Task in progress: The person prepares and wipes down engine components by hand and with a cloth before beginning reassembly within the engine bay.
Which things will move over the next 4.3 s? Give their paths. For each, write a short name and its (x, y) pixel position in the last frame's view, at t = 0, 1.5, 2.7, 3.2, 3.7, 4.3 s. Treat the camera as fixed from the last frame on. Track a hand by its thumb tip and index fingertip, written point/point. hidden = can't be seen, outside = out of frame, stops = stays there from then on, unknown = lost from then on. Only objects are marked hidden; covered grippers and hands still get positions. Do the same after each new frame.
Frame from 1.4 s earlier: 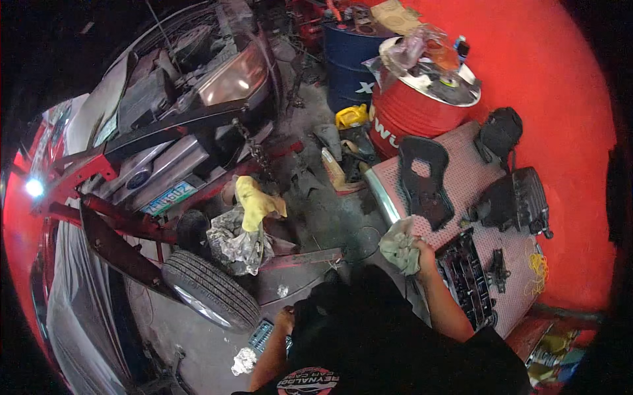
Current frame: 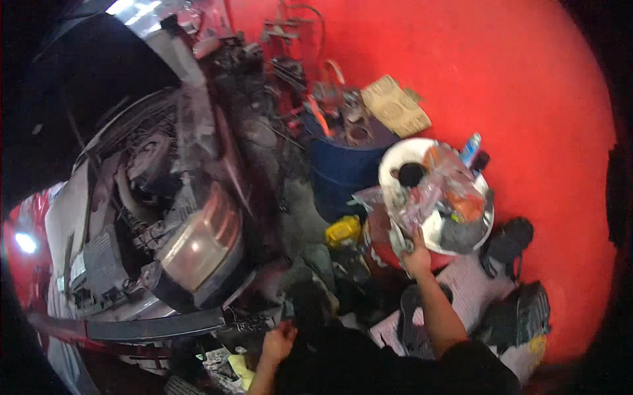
grey cloth rag: (399, 240) (516, 130) hidden (518, 155) (442, 102) (354, 67)
clear and orange plastic bag: (440, 190) (472, 153) hidden (462, 179) (451, 178) (421, 126)
left hand: (295, 330)/(289, 324) (309, 281)/(308, 278) (305, 281)/(303, 281) (317, 273)/(315, 273) (319, 251)/(317, 251) (316, 232)/(315, 232)
right hand: (404, 255)/(417, 229) (518, 134)/(513, 137) unknown

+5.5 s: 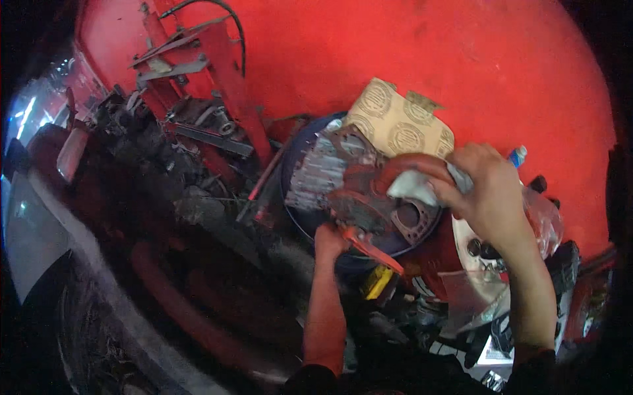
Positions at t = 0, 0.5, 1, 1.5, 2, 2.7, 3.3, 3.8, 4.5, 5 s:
grey cloth rag: (413, 185) (435, 220) (407, 236) (445, 188) (489, 358) outside hidden hidden hidden hidden
left hand: (347, 227)/(340, 228) (324, 122)/(317, 119) (323, 118)/(316, 119) (358, 109)/(342, 103) (517, 338)/(516, 329) outside/(527, 394) outside unknown
right hand: (441, 187)/(456, 169) (445, 203)/(461, 180) (437, 205)/(457, 188) (442, 181)/(448, 164) (520, 358)/(523, 344) outside unknown

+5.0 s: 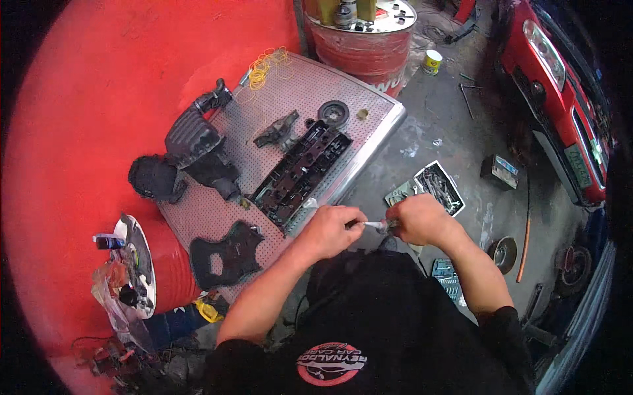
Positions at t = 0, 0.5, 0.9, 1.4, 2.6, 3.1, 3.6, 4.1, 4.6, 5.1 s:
grey cloth rag: hidden hidden hidden (414, 236) (364, 110) stops
silver sealant tube: (382, 226) (414, 226) (417, 212) (418, 198) (335, 175) (426, 229) (408, 269) (419, 262) (475, 251) (481, 285)
yellow-handled pliers: hidden hidden hidden hidden (398, 211) (398, 211) (398, 211) (393, 211) (458, 233) (476, 261)
left hand: (362, 229)/(363, 221) (394, 226)/(393, 222) (396, 202)/(387, 203) (410, 215)/(411, 192) (342, 182)/(343, 182) (384, 218)/(385, 211) (389, 209)/(395, 204) (384, 208)/(384, 206) (453, 240)/(454, 245) (463, 269)/(465, 256)
right hand: (396, 231)/(397, 223) (431, 228)/(431, 223) (431, 219)/(430, 212) (412, 206)/(416, 190) (360, 123)/(364, 127) (419, 221)/(417, 225) (405, 264)/(404, 269) (417, 257)/(416, 259) (471, 249)/(469, 249) (480, 279)/(478, 277)

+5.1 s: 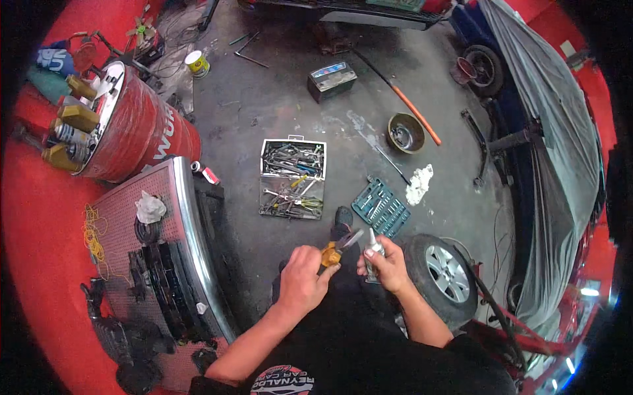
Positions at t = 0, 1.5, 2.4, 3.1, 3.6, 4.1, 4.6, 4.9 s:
silver sealant tube: (374, 253) (365, 369) (405, 379) (401, 380) (401, 377) (403, 363) (376, 354) (376, 360)
yellow-handled pliers: (336, 251) (382, 350) (411, 367) (403, 372) (401, 368) (401, 351) (373, 303) (381, 303)
left hand: (332, 268)/(320, 256) (367, 352)/(367, 338) (379, 365)/(403, 358) (374, 366)/(387, 363) (369, 362)/(387, 360) (370, 351)/(394, 344) (338, 311)/(358, 298) (350, 311)/(368, 299)
right hand: (365, 251)/(363, 247) (377, 358)/(377, 357) (407, 372)/(412, 370) (400, 372)/(411, 370) (399, 369)/(410, 367) (402, 356)/(403, 354) (378, 350)/(374, 358) (378, 347)/(376, 351)

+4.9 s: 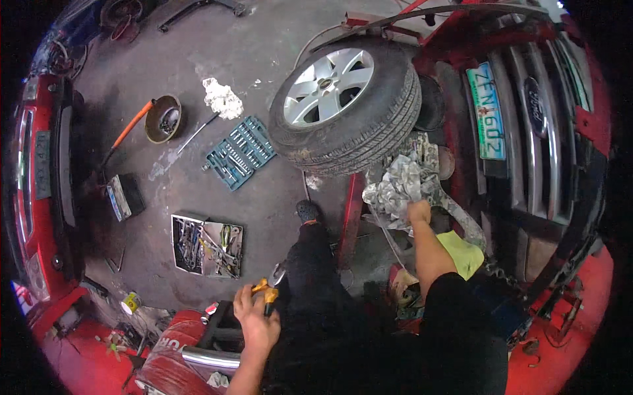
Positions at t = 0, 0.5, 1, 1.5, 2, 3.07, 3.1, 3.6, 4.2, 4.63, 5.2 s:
silver sealant tube: (423, 215) (440, 216) (432, 214) (411, 220) (418, 232) (372, 171) (356, 170) (235, 164) (212, 364) (310, 376) (329, 394)
yellow-handled pliers: (269, 287) (356, 219) (369, 214) (389, 214) (378, 207) hidden hidden hidden hidden hidden hidden
left hand: (274, 316)/(265, 293) (338, 247)/(346, 220) (355, 229)/(359, 211) (381, 226)/(379, 210) (371, 224)/(370, 208) (205, 297)/(207, 296) (199, 297)/(201, 296) (231, 319)/(232, 316) (255, 366)/(260, 365) (312, 374)/(315, 372) (324, 394)/(324, 391)
right hand: (406, 204)/(413, 206) (431, 206)/(433, 207) (429, 207)/(427, 209) (404, 211)/(405, 210) (416, 212)/(415, 207) (369, 186)/(377, 163) (358, 187)/(364, 163) (236, 181)/(234, 168) (215, 372)/(213, 366) (265, 357)/(258, 344) (215, 366)/(201, 354)

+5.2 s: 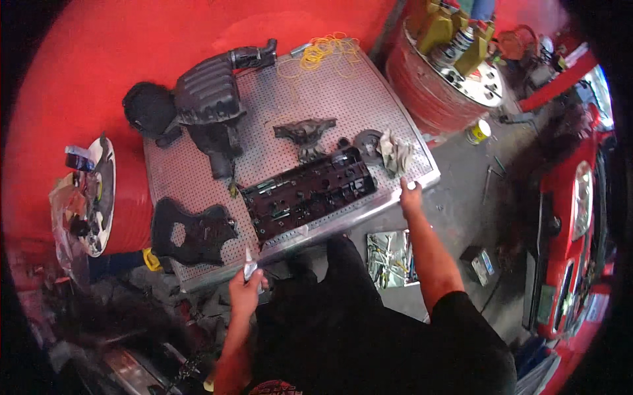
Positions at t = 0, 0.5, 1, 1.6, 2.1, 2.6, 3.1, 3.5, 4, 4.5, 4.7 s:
grey cloth rag: (396, 154) (423, 133) (419, 130) (395, 123) stops
silver sealant tube: (250, 269) (254, 273) (242, 242) (253, 263) (265, 258) (261, 265) (268, 261) (235, 253) (285, 207) (343, 155) (343, 155)
left hand: (258, 272)/(259, 272) (264, 272)/(264, 275) (253, 244)/(254, 246) (264, 263)/(265, 268) (275, 256)/(277, 261) (272, 262)/(276, 267) (275, 264)/(276, 267) (241, 257)/(239, 260) (276, 194)/(276, 180) (344, 158)/(346, 149) (346, 160)/(345, 151)
right hand: (397, 180)/(412, 182) (442, 137)/(438, 138) (424, 143)/(426, 147) (351, 162)/(354, 164) (353, 168)/(354, 169) (352, 156)/(352, 159) (355, 166)/(356, 163) (381, 172)/(380, 179) (398, 188)/(406, 187) (398, 176)/(413, 175) (399, 176)/(413, 175)

